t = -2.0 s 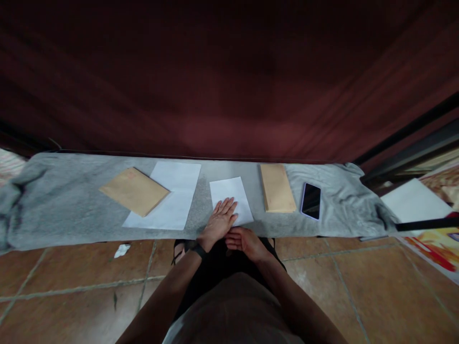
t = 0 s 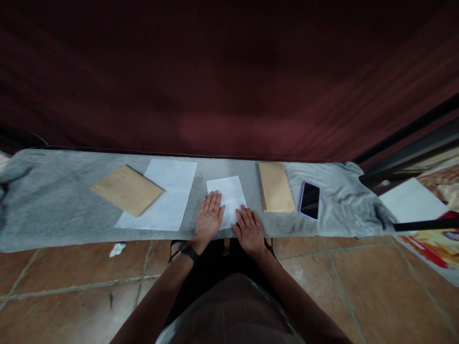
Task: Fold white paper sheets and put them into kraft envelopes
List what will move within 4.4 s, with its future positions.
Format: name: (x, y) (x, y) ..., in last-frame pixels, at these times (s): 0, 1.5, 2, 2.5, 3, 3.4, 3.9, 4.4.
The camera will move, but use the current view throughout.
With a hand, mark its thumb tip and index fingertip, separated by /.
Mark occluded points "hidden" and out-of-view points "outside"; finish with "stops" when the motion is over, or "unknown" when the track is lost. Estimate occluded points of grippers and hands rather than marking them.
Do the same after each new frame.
left hand: (223, 210)/(221, 196) (219, 233)/(216, 215) (216, 231)/(219, 218) (211, 234)/(222, 225) (223, 215)/(224, 202) (221, 210)/(216, 196) (222, 205)/(219, 189) (220, 194)/(215, 182)
right hand: (234, 226)/(236, 211) (241, 217)/(244, 202) (238, 223)/(239, 208) (236, 225)/(237, 212) (230, 215)/(228, 203) (232, 208)/(236, 194) (232, 200)/(235, 188) (231, 191)/(234, 180)

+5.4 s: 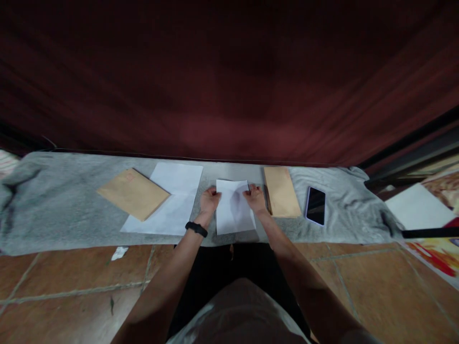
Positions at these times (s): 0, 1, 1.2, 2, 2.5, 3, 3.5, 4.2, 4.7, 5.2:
folded white paper sheet: (235, 205) (230, 211) (230, 212) (230, 214) (230, 209) stops
right hand: (245, 192)/(246, 189) (254, 228)/(244, 224) (250, 236)/(242, 234) (248, 221)/(247, 226) (246, 212)/(248, 215) (244, 204)/(248, 208) (241, 203)/(244, 200) (221, 224)/(222, 209) (224, 227)/(222, 210) (231, 225)/(232, 209)

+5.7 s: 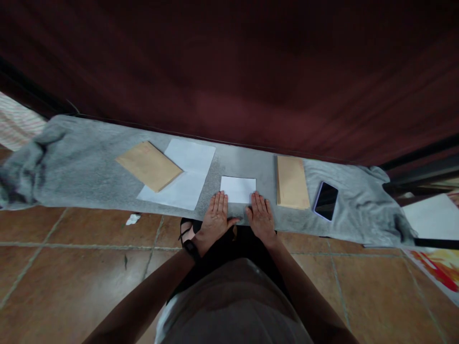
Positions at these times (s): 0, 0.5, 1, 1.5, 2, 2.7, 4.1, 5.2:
left hand: (237, 219)/(227, 197) (233, 217)/(225, 197) (233, 216)/(225, 197) (240, 203)/(239, 188) (235, 197)/(238, 183) (235, 194)/(227, 180) (230, 194)/(224, 181) (234, 214)/(234, 199)
right hand: (248, 210)/(253, 195) (233, 208)/(234, 194) (246, 208)/(250, 193) (248, 204)/(250, 193) (237, 195)/(240, 184) (248, 194)/(253, 182) (250, 197)/(254, 185) (237, 209)/(238, 196)

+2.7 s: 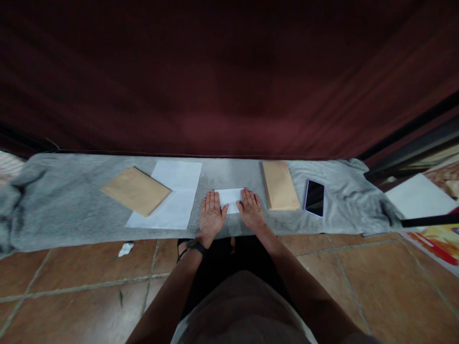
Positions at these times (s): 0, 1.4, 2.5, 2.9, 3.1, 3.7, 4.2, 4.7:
left hand: (226, 206)/(217, 193) (221, 207)/(214, 194) (227, 227)/(226, 211) (228, 227)/(221, 211) (226, 226)/(219, 210) (230, 210)/(224, 197) (225, 209)/(222, 195) (222, 205)/(215, 194)
right hand: (239, 204)/(243, 191) (241, 207)/(244, 194) (229, 221)/(229, 207) (237, 223)/(241, 207) (239, 223)/(243, 207) (240, 221)/(243, 206) (228, 210)/(229, 198) (237, 205)/(239, 192)

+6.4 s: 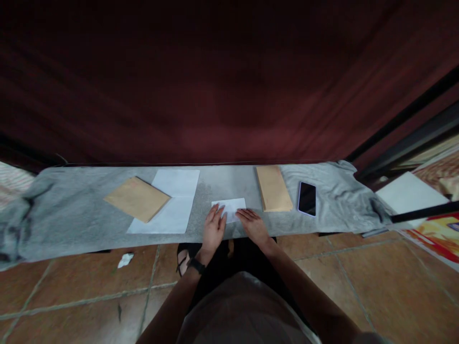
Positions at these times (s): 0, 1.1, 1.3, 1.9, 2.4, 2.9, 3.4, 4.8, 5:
left hand: (223, 217)/(224, 208) (224, 230)/(221, 214) (223, 228)/(220, 212) (226, 215)/(225, 202) (222, 214)/(216, 203) (223, 214)/(216, 202) (216, 216)/(210, 204) (227, 238)/(223, 221) (228, 236)/(221, 219)
right hand: (243, 222)/(235, 216) (233, 231)/(238, 214) (236, 227)/(240, 212) (230, 213)/(234, 201) (238, 212)/(242, 200) (233, 223)/(233, 208) (237, 226)/(241, 210) (234, 234)/(237, 217) (236, 233)/(239, 217)

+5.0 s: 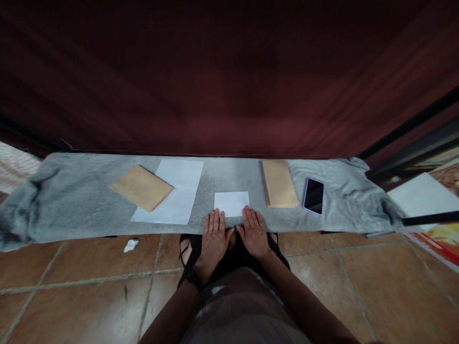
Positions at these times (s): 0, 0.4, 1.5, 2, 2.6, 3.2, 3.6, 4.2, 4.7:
left hand: (231, 229)/(224, 212) (240, 214)/(235, 200) (230, 210)/(225, 196) (233, 211)/(228, 197) (230, 210)/(226, 197) (232, 224)/(230, 208) (232, 229)/(231, 213) (231, 231)/(230, 214) (245, 223)/(243, 208)
right hand: (239, 227)/(243, 211) (241, 226)/(242, 211) (235, 208)/(240, 194) (240, 207)/(246, 194) (235, 223)/(240, 208) (239, 224)/(245, 208) (241, 226)/(245, 209) (239, 230)/(241, 213) (244, 231)/(243, 214)

